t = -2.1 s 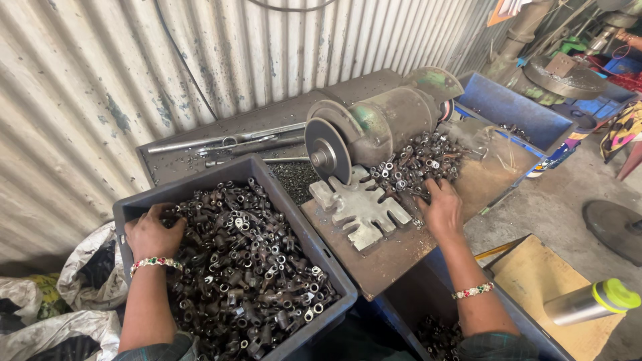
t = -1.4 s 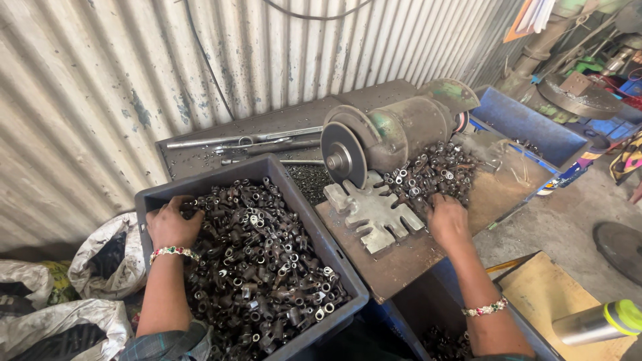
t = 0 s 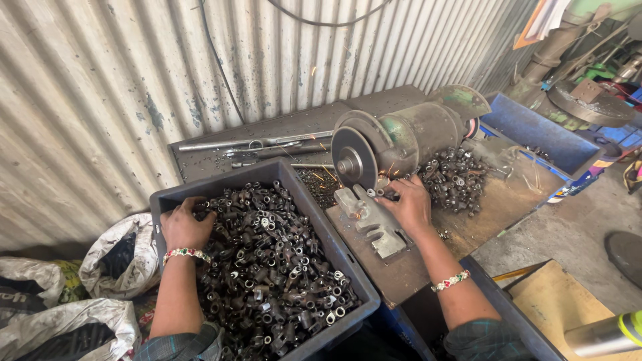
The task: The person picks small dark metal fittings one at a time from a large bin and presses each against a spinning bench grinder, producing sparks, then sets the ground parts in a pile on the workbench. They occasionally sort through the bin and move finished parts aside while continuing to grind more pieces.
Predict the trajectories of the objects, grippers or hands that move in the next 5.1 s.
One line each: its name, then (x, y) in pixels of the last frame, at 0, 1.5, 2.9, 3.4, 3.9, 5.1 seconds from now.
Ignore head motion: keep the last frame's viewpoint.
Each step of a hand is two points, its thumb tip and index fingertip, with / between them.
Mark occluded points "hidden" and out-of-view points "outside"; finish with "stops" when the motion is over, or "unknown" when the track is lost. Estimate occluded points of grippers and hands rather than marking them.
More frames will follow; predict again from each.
right hand: (377, 200)/(389, 188) (435, 206)/(440, 194) (378, 206)/(390, 201) (379, 201)/(389, 190) (388, 204)/(388, 198) (417, 211)/(433, 197)

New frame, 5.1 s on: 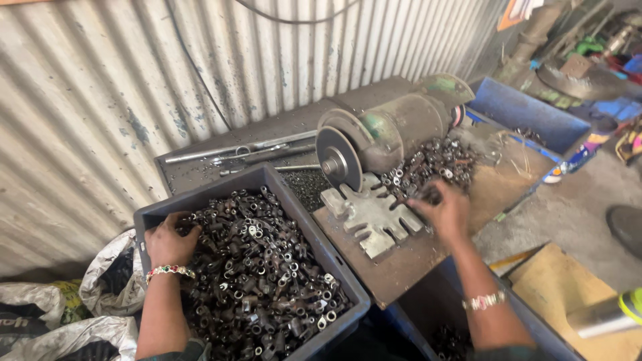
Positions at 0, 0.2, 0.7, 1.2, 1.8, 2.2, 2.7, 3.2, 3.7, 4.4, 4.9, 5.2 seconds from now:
small dark metal fitting: (426, 197) (387, 212) (385, 193) (387, 186) (375, 189) (371, 186) (393, 216) (375, 191) (379, 200) hidden hidden hidden
small dark metal fitting: hidden hidden hidden hidden hidden hidden hidden hidden hidden (405, 194) (398, 195) (389, 197)
right hand: (410, 202)/(425, 187) (380, 223)/(384, 206) (373, 201)/(387, 191) (376, 195)/(388, 185) (364, 199)/(375, 185) (366, 194)/(377, 185) (394, 221)/(396, 223) (366, 202)/(378, 188) (373, 205)/(374, 201) (398, 195)/(408, 184) (386, 200)/(400, 191) (381, 204)/(388, 191)

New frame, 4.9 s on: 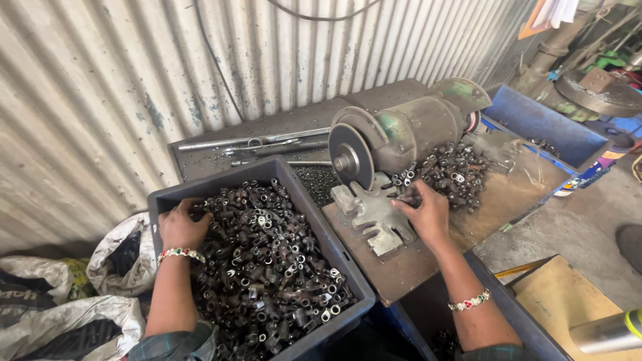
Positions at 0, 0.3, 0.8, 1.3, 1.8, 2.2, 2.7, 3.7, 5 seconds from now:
small dark metal fitting: (406, 199) (397, 200) (387, 189) (383, 188) (387, 204) hidden hidden hidden hidden
small dark metal fitting: hidden hidden hidden hidden hidden hidden (422, 196) (397, 201) (376, 191)
right hand: (395, 202)/(409, 194) (389, 206)/(397, 193) (378, 196)/(387, 186) (377, 195)/(388, 185) (393, 209)/(397, 209) (467, 268)/(464, 248) (424, 206)/(419, 190) (389, 209)/(392, 195) (379, 199)/(379, 189)

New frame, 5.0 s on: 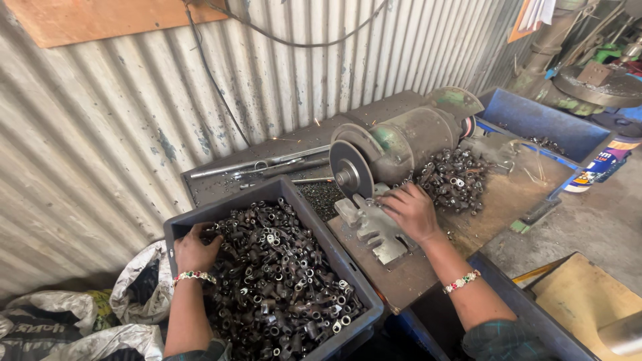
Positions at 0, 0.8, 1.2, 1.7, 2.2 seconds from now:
small dark metal fitting: hidden hidden (431, 189) (402, 219) (391, 200)
right hand: (385, 209)/(384, 199) (461, 219)/(463, 210) (428, 199)/(435, 182) (397, 223)/(399, 209) (383, 207)/(393, 199)

